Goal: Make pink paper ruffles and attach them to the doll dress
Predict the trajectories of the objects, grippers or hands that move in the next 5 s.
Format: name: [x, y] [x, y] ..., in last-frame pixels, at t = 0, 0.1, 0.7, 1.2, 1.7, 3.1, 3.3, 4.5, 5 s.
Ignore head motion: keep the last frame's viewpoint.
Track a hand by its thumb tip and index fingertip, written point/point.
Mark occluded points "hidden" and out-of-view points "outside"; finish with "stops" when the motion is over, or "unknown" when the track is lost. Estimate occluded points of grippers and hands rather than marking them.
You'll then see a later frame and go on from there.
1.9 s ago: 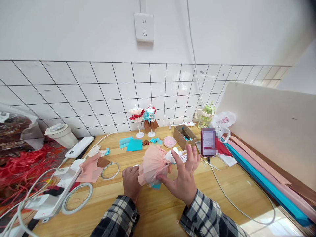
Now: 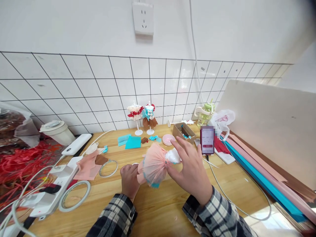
pink and blue doll dress on mannequin stand: [156, 165] [152, 158] [132, 154] [139, 150] [134, 149] [124, 153] [128, 149] [145, 151] [145, 150]
left hand: [139, 172]/[142, 171] [139, 169]/[141, 169] [135, 168]/[138, 162] [143, 168]/[144, 171] [140, 166]/[143, 167] [136, 165]/[139, 164] [136, 164]/[139, 163] [144, 167]/[147, 156] [144, 166]/[147, 157]
right hand: [171, 161]/[172, 142] [178, 154]/[180, 139] [167, 168]/[161, 165] [167, 169]/[161, 167] [166, 170]/[161, 168] [166, 170]/[161, 169] [166, 170]/[161, 169] [151, 171]/[151, 153] [153, 174]/[156, 156]

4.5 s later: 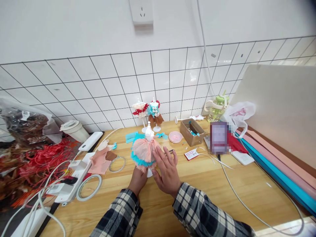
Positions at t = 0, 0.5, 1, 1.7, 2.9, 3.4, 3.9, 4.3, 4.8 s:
pink and blue doll dress on mannequin stand: [146, 149] [146, 148] [149, 147] [146, 144] [153, 139] stops
large turquoise paper piece: [136, 139] [136, 139] [136, 139] [136, 139] [136, 139] [136, 140] [128, 176] [141, 189] [151, 184]
right hand: [155, 170]/[154, 152] [156, 172]/[158, 155] [158, 172]/[157, 156] [169, 166]/[166, 153] [159, 180]/[150, 177] [136, 153]/[134, 144] [139, 180]/[135, 183] [146, 192]/[147, 180] [171, 178]/[165, 165]

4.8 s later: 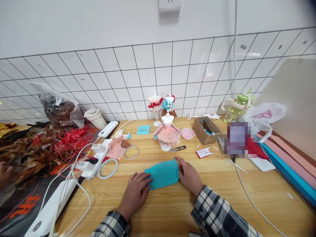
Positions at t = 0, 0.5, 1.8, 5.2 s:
large turquoise paper piece: [162, 174] [161, 178] [144, 138] [144, 138]
small pink paper scrap: [116, 150] [116, 150] [117, 145] [125, 148]
brown paper piece: [125, 144] [125, 144] [125, 146] [132, 151]
left hand: [149, 186]/[153, 181] [146, 180]/[148, 181] [119, 153]/[117, 155] unknown
right hand: [181, 171]/[176, 158] [180, 179]/[168, 172] [178, 170]/[172, 170] unknown

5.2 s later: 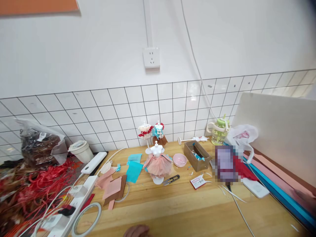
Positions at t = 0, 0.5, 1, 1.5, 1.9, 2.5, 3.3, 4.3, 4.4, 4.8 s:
long pink paper strip: [285, 176] [272, 187] [255, 202] [163, 214] [147, 226] [143, 226] [145, 220] [146, 228] [146, 227] [143, 228]
black thread snips: [171, 180] [171, 180] [171, 180] [171, 180] [171, 180] [174, 190] [170, 234] [168, 235] [168, 236] [173, 232]

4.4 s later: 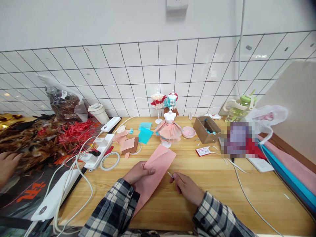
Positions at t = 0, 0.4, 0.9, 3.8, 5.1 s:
long pink paper strip: [153, 172] [151, 173] [137, 179] [141, 161] [146, 153]
black thread snips: [173, 178] [177, 177] [165, 165] [176, 152] [176, 152]
left hand: [155, 172]/[158, 169] [152, 164]/[156, 167] [132, 168]/[136, 175] [145, 161]/[144, 159] [154, 148]/[157, 150]
right hand: [173, 173]/[170, 183] [174, 173]/[168, 181] [155, 162]/[159, 165] [224, 142]/[243, 139] [179, 155]/[180, 147]

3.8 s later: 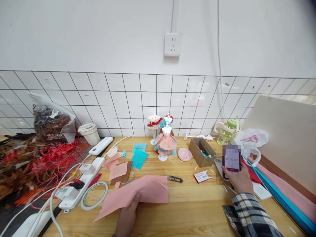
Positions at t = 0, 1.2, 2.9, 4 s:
long pink paper strip: [136, 193] [143, 183] [146, 180] [155, 196]
black thread snips: [175, 179] [176, 179] [169, 195] [181, 185]
left hand: [140, 193]/[140, 190] [153, 176]/[155, 178] [157, 180]/[156, 178] unknown
right hand: [223, 165]/[239, 162] [179, 182]/[179, 173] [167, 184]/[163, 192] [172, 185]/[174, 182]

